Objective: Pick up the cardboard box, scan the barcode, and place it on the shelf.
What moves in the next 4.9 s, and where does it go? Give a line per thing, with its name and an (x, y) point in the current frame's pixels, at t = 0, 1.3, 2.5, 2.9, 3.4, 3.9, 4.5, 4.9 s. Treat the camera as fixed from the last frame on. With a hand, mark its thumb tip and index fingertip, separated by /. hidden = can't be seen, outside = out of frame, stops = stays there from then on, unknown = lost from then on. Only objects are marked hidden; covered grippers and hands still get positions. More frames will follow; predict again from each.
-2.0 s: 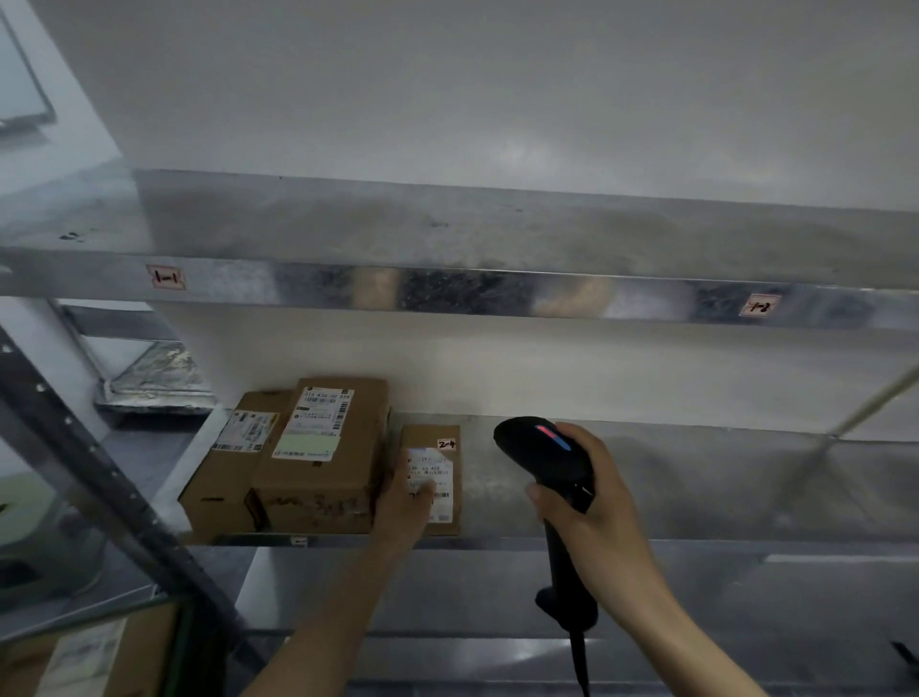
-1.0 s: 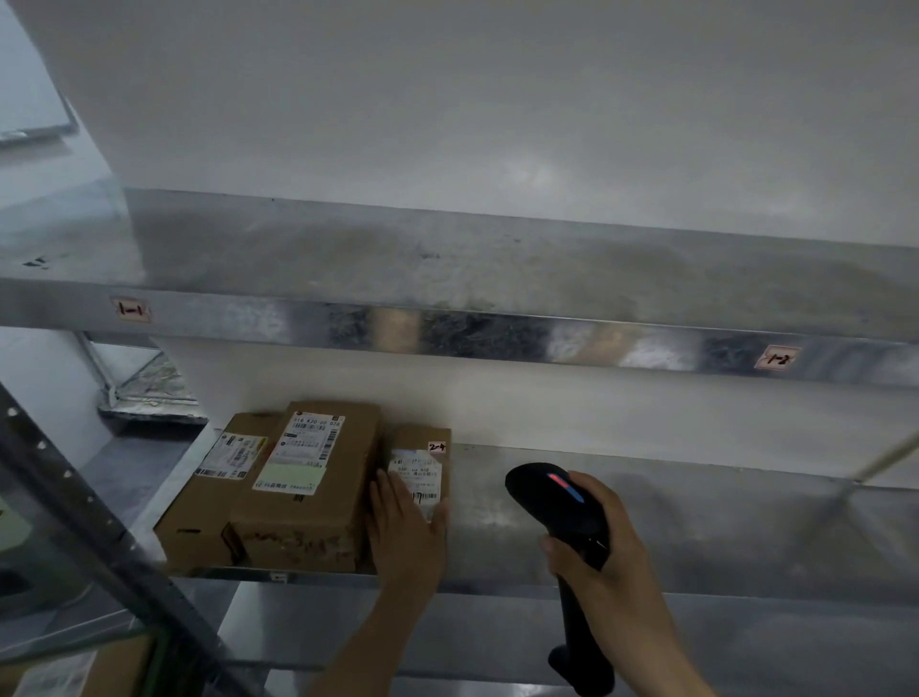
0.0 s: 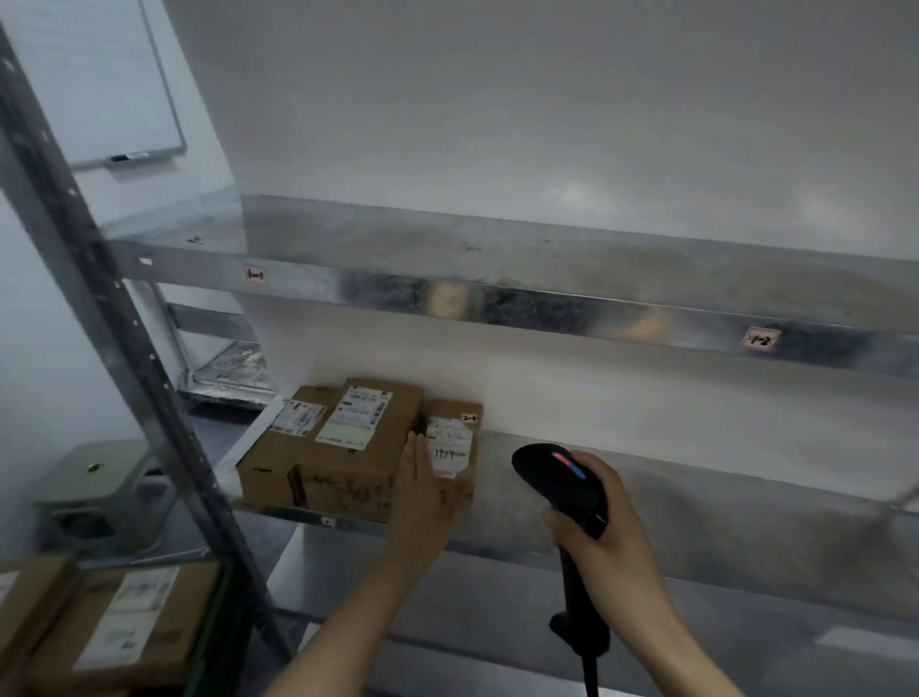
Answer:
black barcode scanner: (572, 506) outside outside outside outside outside outside outside
left hand: (466, 467)/(415, 430) outside outside outside outside outside outside outside
right hand: (551, 520)/(562, 458) outside outside outside outside outside outside outside

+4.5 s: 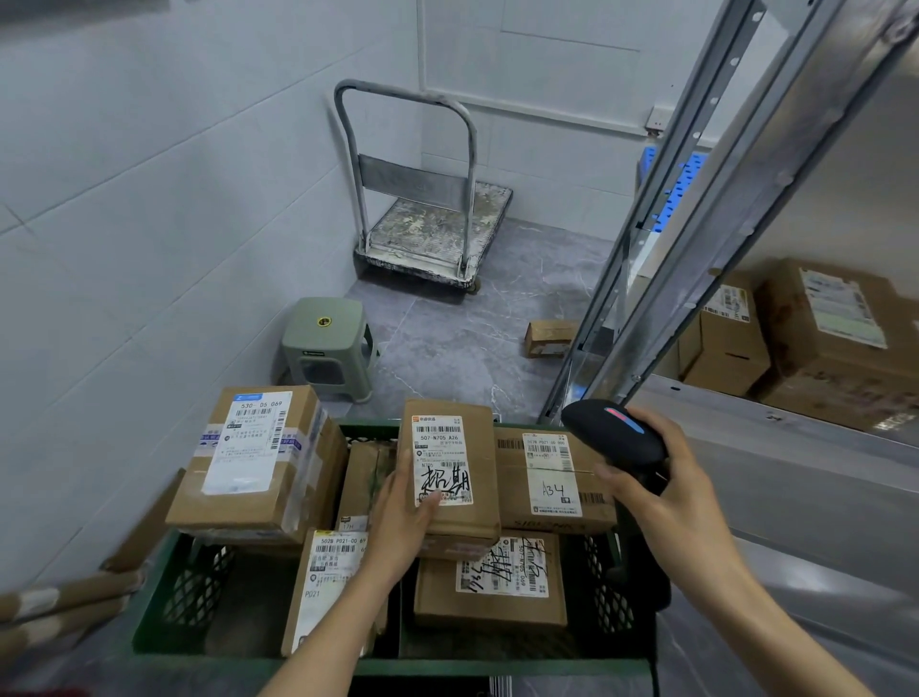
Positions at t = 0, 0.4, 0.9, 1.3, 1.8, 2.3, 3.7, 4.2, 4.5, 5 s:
black barcode scanner: (626, 460) (626, 459) (712, 483) outside outside hidden outside outside outside outside
cardboard box with orange-logo label and large handwriting: (449, 474) (452, 467) (490, 447) (668, 475) outside outside outside outside outside outside
left hand: (442, 486)/(412, 443) (439, 484)/(409, 438) (477, 469)/(438, 414) (654, 504)/(609, 427) outside outside outside outside outside outside
right hand: (598, 470)/(617, 411) (599, 472)/(616, 411) (673, 487)/(702, 417) outside unknown

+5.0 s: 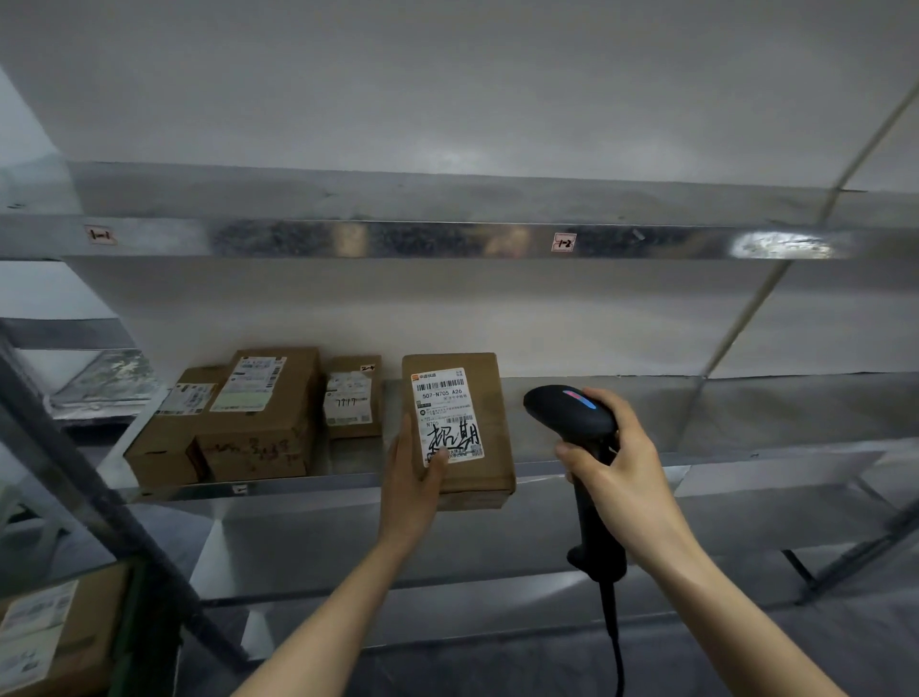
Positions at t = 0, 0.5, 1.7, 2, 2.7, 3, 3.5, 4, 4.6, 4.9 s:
black barcode scanner: (583, 441) (525, 375) (541, 389) (542, 394) (478, 484) (344, 549) outside outside outside outside
cardboard box with orange-logo label and large handwriting: (458, 428) (440, 404) (428, 401) (427, 400) (435, 391) stops
left hand: (450, 444)/(422, 403) (426, 403)/(405, 375) (433, 408)/(400, 381) (429, 410)/(394, 377) (335, 480)/(282, 434) (189, 564)/(128, 510) outside outside outside outside
right hand: (559, 448)/(572, 391) (507, 378)/(517, 335) (522, 393)/(533, 348) (522, 399)/(532, 352) (449, 486)/(459, 423) (315, 559)/(314, 476) outside outside outside outside

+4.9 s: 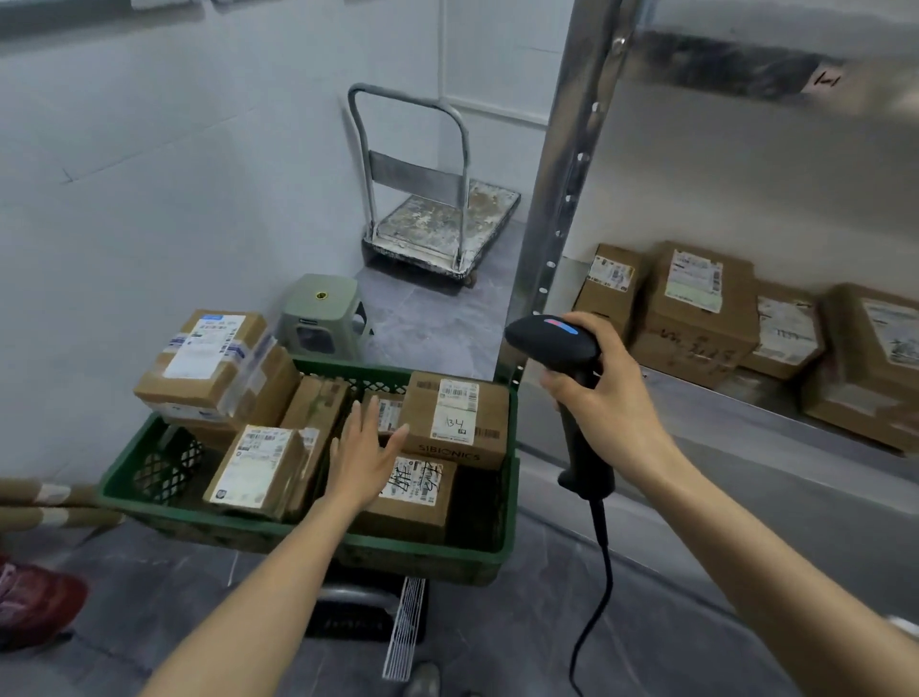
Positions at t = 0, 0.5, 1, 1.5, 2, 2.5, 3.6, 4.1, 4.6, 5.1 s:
black barcode scanner: (566, 369) (536, 337) (535, 333) (529, 341) (533, 344) (543, 345) outside outside outside outside
SIBIONICS cardboard box marked 134: (455, 420) (457, 423) (459, 430) (459, 428) (460, 428) (459, 423) (570, 455) (726, 423) (856, 373) (857, 366)
left hand: (408, 425)/(373, 393) (424, 396)/(412, 381) (433, 411)/(417, 384) (441, 411)/(416, 381) (435, 409)/(416, 380) (432, 404)/(414, 376) (593, 495)/(535, 426) (761, 488)/(710, 400) outside/(866, 322) (916, 418)/(872, 309)
right hand: (541, 370)/(553, 316) (516, 340)/(532, 296) (518, 340)/(528, 298) (513, 346)/(525, 307) (518, 351)/(526, 313) (526, 350)/(538, 308) (886, 548)/outside outside outside outside

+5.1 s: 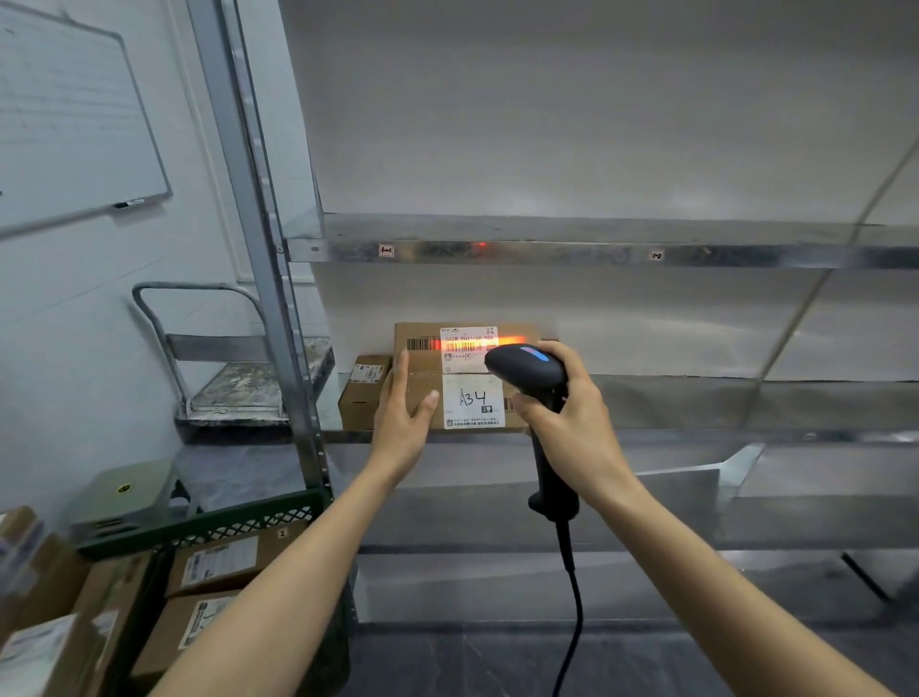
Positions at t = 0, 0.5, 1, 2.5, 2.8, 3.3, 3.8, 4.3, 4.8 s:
black barcode scanner: (537, 392) (534, 390) (546, 373) (444, 290) (446, 293) (453, 298) (457, 299) (453, 304) (453, 306)
SIBIONICS cardboard box marked 134: (465, 378) (463, 374) (456, 349) (373, 223) (373, 223) (374, 219) (381, 218) (385, 219) (390, 214)
left hand: (436, 388)/(401, 345) (433, 385)/(400, 343) (430, 357)/(394, 316) (315, 182)/(309, 172) (346, 201)/(315, 176) (352, 199)/(314, 175) (360, 190)/(303, 169) (376, 212)/(314, 180) (375, 211)/(323, 179)
right hand: (519, 399)/(527, 346) (514, 396)/(525, 343) (523, 377)/(536, 325) (429, 295)/(437, 254) (432, 297)/(440, 257) (437, 303)/(445, 264) (442, 303)/(448, 267) (437, 308)/(445, 272) (439, 311)/(445, 274)

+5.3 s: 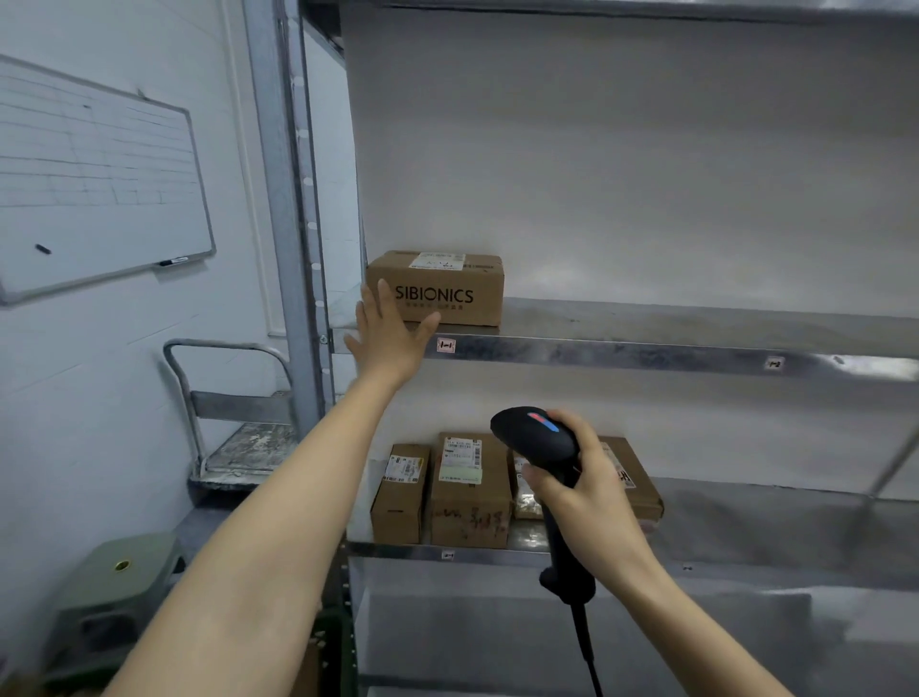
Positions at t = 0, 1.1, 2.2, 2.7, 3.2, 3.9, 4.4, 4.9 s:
black barcode scanner: (550, 461) (370, 675) (226, 611) (271, 565) (265, 578) (265, 592) (276, 585) (283, 587)
left hand: (437, 313)/(377, 281) outside/(26, 681) outside outside outside outside outside outside
right hand: (526, 469)/(536, 415) (344, 693)/(343, 605) (201, 626)/(208, 556) (253, 586)/(246, 533) (252, 601)/(241, 556) (254, 615)/(243, 574) (265, 606)/(256, 565) (273, 609)/(262, 570)

